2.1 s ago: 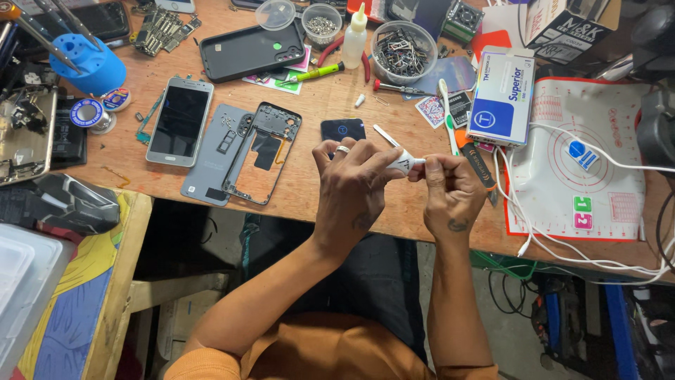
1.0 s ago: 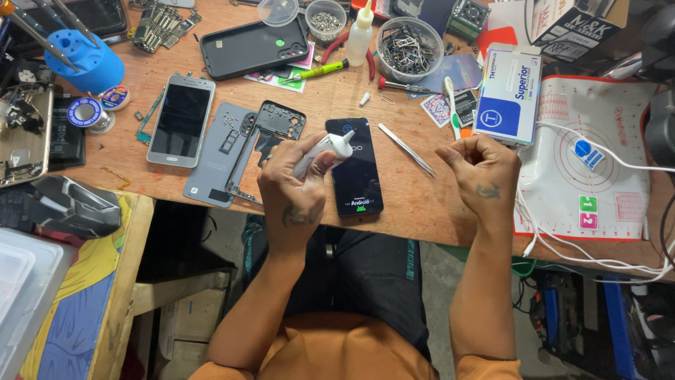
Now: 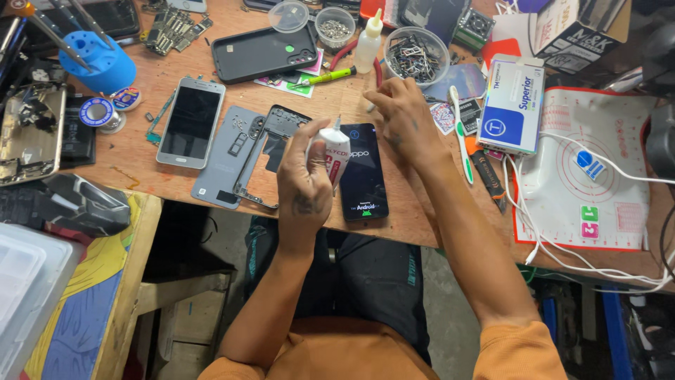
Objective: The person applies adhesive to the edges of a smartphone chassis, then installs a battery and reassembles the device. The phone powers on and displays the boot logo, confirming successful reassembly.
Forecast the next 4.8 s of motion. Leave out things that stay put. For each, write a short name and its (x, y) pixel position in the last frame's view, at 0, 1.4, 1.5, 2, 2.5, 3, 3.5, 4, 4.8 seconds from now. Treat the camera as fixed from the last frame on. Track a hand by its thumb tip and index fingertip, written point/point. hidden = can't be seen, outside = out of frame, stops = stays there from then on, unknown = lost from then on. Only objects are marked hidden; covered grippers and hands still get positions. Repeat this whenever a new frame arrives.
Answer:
white adhesive tube: (331, 155) (349, 139) (349, 138) (348, 137) (348, 139) (347, 139) (359, 145) (358, 140) (358, 132)
small white tube cap: (370, 107) (394, 113) (392, 112) (387, 116) (386, 117) (382, 120) hidden hidden (375, 129)
left hand: (318, 140)/(327, 121) (348, 151)/(351, 121) (351, 149)/(354, 121) (352, 148)/(349, 120) (350, 150)/(349, 124) (350, 148)/(347, 124) (359, 151)/(361, 130) (358, 144)/(359, 125) (360, 137)/(374, 119)
right hand: (381, 108)/(368, 96) (401, 110)/(391, 117) (399, 110)/(388, 116) (401, 112)/(384, 116) (399, 112)/(383, 117) (392, 115)/(381, 116) (376, 128)/(389, 149) (375, 130)/(379, 138) (380, 122)/(383, 128)

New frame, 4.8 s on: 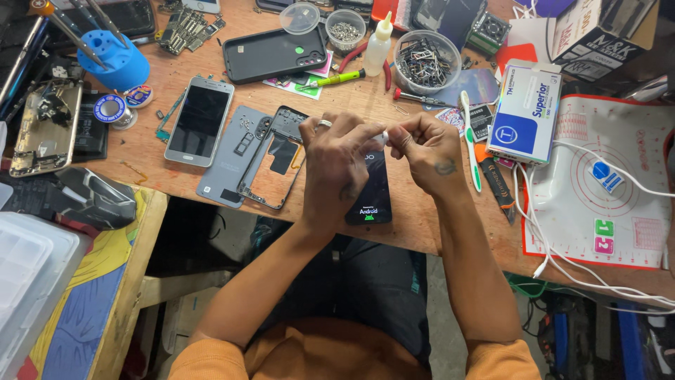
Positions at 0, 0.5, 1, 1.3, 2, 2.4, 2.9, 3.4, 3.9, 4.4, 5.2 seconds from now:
white adhesive tube: (364, 140) (373, 91) (367, 94) stops
small white tube cap: (385, 135) (392, 128) (399, 122) (403, 118) (403, 118) (403, 118) hidden hidden hidden hidden hidden
black Oppo smartphone: (368, 175) (368, 175) (368, 175) (368, 175) (365, 178) (365, 173) (381, 151) (384, 154) (386, 158) stops
left hand: (368, 144)/(383, 126) (329, 138)/(329, 115) (333, 185)/(329, 161) (330, 181)/(329, 163) (349, 199)/(333, 174) (343, 196)/(333, 174) (371, 170)/(366, 153) (382, 169)/(385, 157) (383, 177)/(384, 164) stops
right hand: (390, 129)/(393, 134) (410, 106)/(410, 107) (401, 109)/(404, 103) (415, 122)/(416, 115) (383, 195)/(400, 168) (383, 194)/(399, 167) (395, 188)/(418, 164) (411, 176)/(411, 155) (398, 186)/(403, 166) (399, 192)/(405, 169) (394, 183)/(403, 161)

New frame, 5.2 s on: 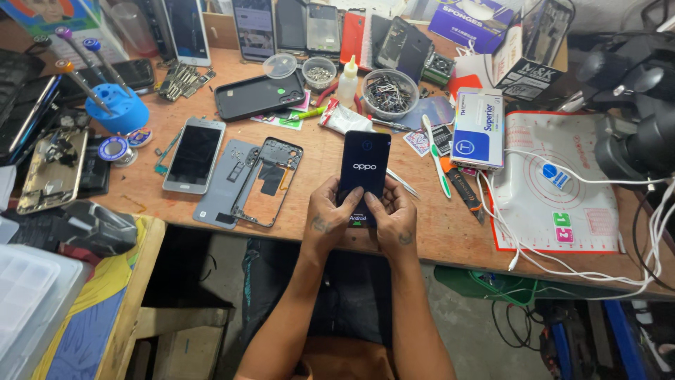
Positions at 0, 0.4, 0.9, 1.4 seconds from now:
left hand: (362, 189)/(362, 181) (357, 187)/(358, 178) (327, 175)/(353, 178) (330, 179)/(352, 184)
right hand: (369, 195)/(375, 176) (371, 196)/(373, 175) (377, 195)/(376, 173) (352, 187)/(372, 173)

